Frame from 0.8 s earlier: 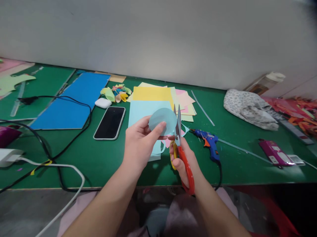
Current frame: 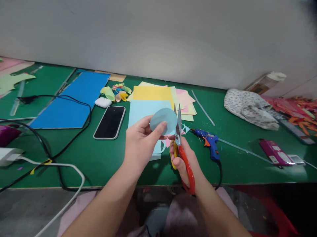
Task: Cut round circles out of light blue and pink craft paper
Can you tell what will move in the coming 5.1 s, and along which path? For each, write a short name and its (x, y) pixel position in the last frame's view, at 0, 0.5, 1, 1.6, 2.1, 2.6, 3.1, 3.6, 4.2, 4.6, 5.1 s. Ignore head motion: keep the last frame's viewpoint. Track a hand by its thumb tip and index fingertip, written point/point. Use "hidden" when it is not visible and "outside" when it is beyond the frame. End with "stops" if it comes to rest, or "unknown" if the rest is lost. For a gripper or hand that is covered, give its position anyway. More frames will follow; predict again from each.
light blue paper circle: (163, 122) (163, 121) (162, 121) (161, 121) (161, 121) (159, 120) (158, 119) (155, 117) (153, 117) (151, 116) (149, 116)
left hand: (168, 123)/(165, 118) (167, 123)/(164, 119) (167, 122)/(163, 117) (164, 121)/(162, 118) (165, 122)/(162, 117) (163, 121)/(159, 113) (161, 120)/(155, 110) (157, 117)/(152, 107) (155, 117)/(150, 106) (153, 115)/(147, 105) (150, 114)/(144, 104)
right hand: (175, 158)/(168, 140) (174, 161)/(169, 140) (173, 158)/(168, 141) (174, 161)/(168, 140) (173, 159)/(168, 141) (172, 159)/(168, 142) (171, 159)/(167, 144) (171, 161)/(166, 146) (170, 161)/(166, 148) (170, 163)/(166, 148) (168, 164)/(166, 149)

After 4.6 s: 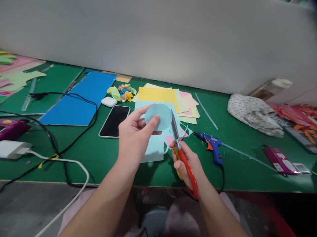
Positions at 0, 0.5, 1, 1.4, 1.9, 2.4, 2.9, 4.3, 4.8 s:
light blue paper circle: (158, 117) (156, 117) (158, 118) (165, 122) (166, 123) (163, 122) (161, 121) (155, 119) (156, 119)
left hand: (161, 117)/(155, 107) (157, 115)/(151, 105) (160, 117)/(154, 105) (167, 121)/(161, 110) (168, 122)/(162, 109) (165, 121)/(159, 106) (162, 118)/(156, 105) (155, 115)/(149, 102) (162, 120)/(151, 99)
right hand: (175, 164)/(170, 150) (174, 165)/(170, 150) (182, 170)/(168, 145) (186, 171)/(170, 145) (186, 168)/(172, 145) (184, 167)/(171, 146) (181, 166)/(170, 148) (177, 169)/(169, 152) unknown

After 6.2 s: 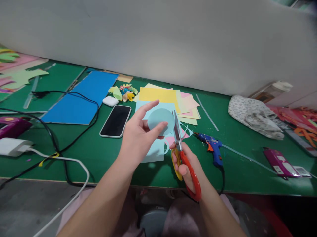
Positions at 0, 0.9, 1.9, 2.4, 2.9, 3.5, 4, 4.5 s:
light blue paper circle: (161, 122) (158, 119) (156, 118) (161, 120) (162, 121) (159, 119) (157, 118) hidden
left hand: (166, 124)/(158, 102) (162, 120)/(153, 100) (159, 118)/(149, 99) (163, 122)/(155, 101) (165, 122)/(157, 102) (161, 120)/(151, 100) (158, 117)/(148, 98) unknown

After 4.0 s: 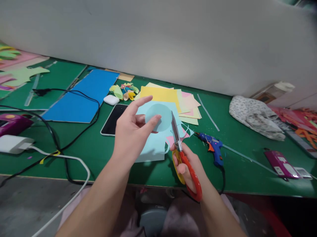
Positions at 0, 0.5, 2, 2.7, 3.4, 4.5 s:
light blue paper circle: (158, 117) hidden (156, 118) (169, 140) (173, 127) (172, 124)
scissors with red and yellow handles: (179, 149) (179, 149) (178, 151) (191, 142) (188, 141) (186, 142)
right hand: (182, 170)/(171, 152) (184, 173)/(170, 150) (182, 171)/(171, 153) (180, 147)/(180, 140) (196, 154)/(178, 135) (177, 147)/(180, 138)

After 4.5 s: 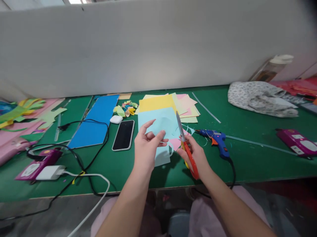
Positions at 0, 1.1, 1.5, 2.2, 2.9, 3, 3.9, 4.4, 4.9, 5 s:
left hand: (166, 130)/(155, 121) (166, 135)/(164, 133) (167, 134)/(160, 130) (173, 134)/(169, 136) (169, 136)/(160, 120) (169, 137)/(158, 119) (162, 135)/(154, 118) stops
right hand: (177, 148)/(179, 139) (192, 155)/(181, 143) (194, 158)/(179, 144) (188, 156)/(179, 144) (192, 153)/(179, 147) (192, 152)/(180, 146) (190, 165)/(177, 149) (188, 169)/(176, 151) (187, 157)/(176, 153) (186, 155)/(176, 154)

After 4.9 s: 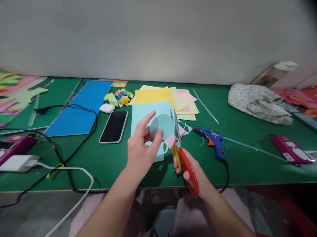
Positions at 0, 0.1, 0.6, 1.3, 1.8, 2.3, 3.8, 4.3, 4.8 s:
light blue paper circle: (162, 127) (162, 127) (160, 125) (162, 126) (163, 126) (162, 127) (157, 124) (155, 123) (153, 123)
left hand: (161, 133)/(151, 113) (161, 133)/(150, 113) (159, 132)/(148, 113) (162, 133)/(152, 114) (161, 133)/(151, 114) (161, 133)/(150, 113) (155, 128)/(143, 108) (152, 126)/(140, 106) (150, 125)/(137, 106)
right hand: (184, 158)/(171, 151) (184, 155)/(171, 152) (181, 160)/(171, 151) (184, 159)/(172, 155) (182, 165)/(171, 152) (182, 164)/(170, 153) (183, 166)/(169, 155) stops

